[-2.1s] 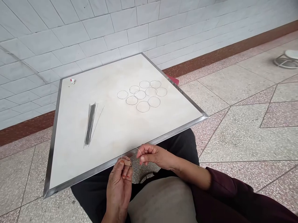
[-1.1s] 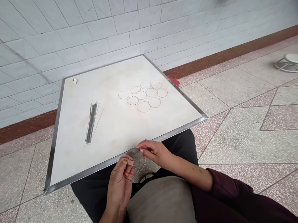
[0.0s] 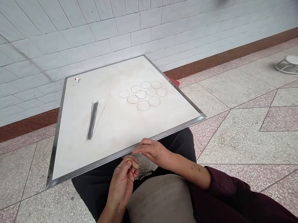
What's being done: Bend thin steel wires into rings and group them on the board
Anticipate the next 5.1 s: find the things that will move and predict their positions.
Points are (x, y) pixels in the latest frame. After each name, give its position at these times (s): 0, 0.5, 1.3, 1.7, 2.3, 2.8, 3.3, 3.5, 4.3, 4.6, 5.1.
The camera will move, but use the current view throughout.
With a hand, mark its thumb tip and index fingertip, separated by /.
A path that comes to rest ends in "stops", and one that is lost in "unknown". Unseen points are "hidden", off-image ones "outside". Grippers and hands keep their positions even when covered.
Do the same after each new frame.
left hand: (133, 160)/(136, 164) (136, 161)/(138, 165) (137, 161)/(144, 165) (135, 159)/(140, 163) (130, 156)/(136, 155) (131, 158)/(137, 155) (132, 159)/(139, 158) (133, 159)/(140, 160) (136, 161)/(141, 162) (137, 162)/(142, 168) (136, 161)/(140, 169)
right hand: (140, 152)/(133, 154) (141, 153)/(134, 157) (138, 160)/(138, 162) (139, 156)/(139, 158) (140, 148)/(139, 149) (137, 153)/(137, 155) (137, 156)/(136, 155) (138, 156)/(137, 157) (140, 157)/(137, 159) stops

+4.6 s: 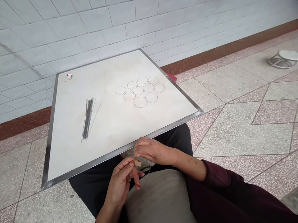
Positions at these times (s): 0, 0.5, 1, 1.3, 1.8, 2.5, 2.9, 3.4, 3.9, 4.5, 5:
left hand: (134, 160)/(139, 166) (134, 159)/(137, 167) (135, 160)/(140, 166) (136, 161)/(140, 169) (139, 162)/(141, 167) (139, 162)/(140, 165) (141, 166)/(144, 168) (131, 159)/(131, 158) (129, 161)/(127, 163) (131, 163)/(128, 165) (127, 162)/(125, 161)
right hand: (138, 156)/(135, 158) (138, 156)/(135, 159) (137, 158)/(136, 159) (138, 159)/(137, 160) (138, 164)/(137, 161) (137, 161)/(137, 161) (139, 165)/(137, 166) (140, 183)/(128, 145) (141, 185)/(128, 148) (141, 183)/(128, 153) (143, 192)/(132, 140)

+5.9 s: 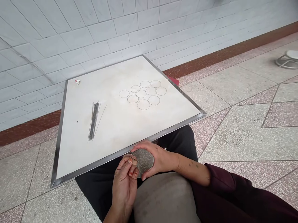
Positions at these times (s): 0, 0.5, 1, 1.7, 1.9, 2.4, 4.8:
thin steel wire ring: (142, 162) (146, 165) (148, 166) (149, 167) stops
left hand: (133, 159)/(132, 160) (137, 165)/(139, 168) (140, 164)/(143, 167) stops
right hand: (142, 183)/(133, 150) (143, 162)/(138, 159) (142, 160)/(138, 162) (139, 164)/(137, 163) (138, 164)/(138, 163) (139, 165)/(139, 164) (143, 158)/(142, 160)

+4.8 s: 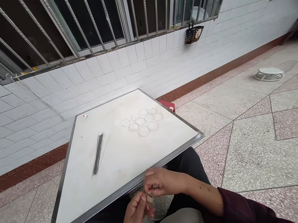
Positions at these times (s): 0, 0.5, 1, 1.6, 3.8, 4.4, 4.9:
thin steel wire ring: (157, 204) (152, 186) (152, 188) (150, 190) (144, 132) stops
right hand: (149, 191)/(148, 193) (147, 176)/(147, 176) (146, 177)/(146, 179) (145, 180)/(144, 180) (143, 128)/(144, 126) (144, 140)/(144, 130) (146, 135)/(145, 128)

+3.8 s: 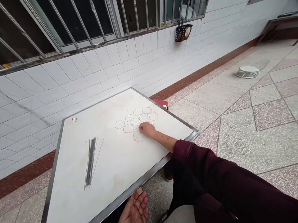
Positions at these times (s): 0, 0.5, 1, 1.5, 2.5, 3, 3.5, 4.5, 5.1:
thin steel wire: (98, 158) (98, 158) (98, 158) (98, 158) hidden hidden hidden (119, 173) (120, 181)
right hand: (138, 130)/(139, 127) (140, 142)/(140, 131) (142, 138)/(141, 130) (149, 144)/(147, 141) (150, 148)/(147, 146) (151, 149)/(148, 149) (151, 150)/(148, 151) (129, 160)/(130, 161) (127, 176)/(127, 175)

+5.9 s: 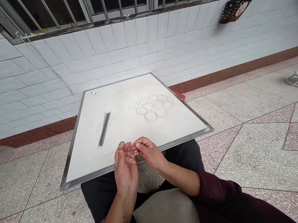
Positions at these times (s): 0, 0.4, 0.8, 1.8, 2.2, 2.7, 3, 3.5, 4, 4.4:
thin steel wire: (129, 147) (130, 146) (129, 146) (131, 153) (134, 161) (137, 178) (138, 182) (141, 184) (142, 187) (144, 189)
left hand: (120, 147)/(121, 144) (119, 148)/(120, 144) (118, 150)/(118, 145) (117, 149)/(117, 145) (123, 154)/(128, 151) (127, 168)/(136, 171) (126, 169)/(137, 169) (132, 173)/(144, 172) (136, 180)/(145, 196) (140, 185)/(147, 202)
right hand: (135, 143)/(135, 146) (140, 141)/(137, 142) (143, 140)/(137, 137) (146, 138)/(139, 131) (146, 145)/(138, 137) (145, 160)/(132, 152) (145, 163)/(132, 157) (145, 166)/(131, 166) (145, 175)/(130, 178) (142, 182)/(135, 186)

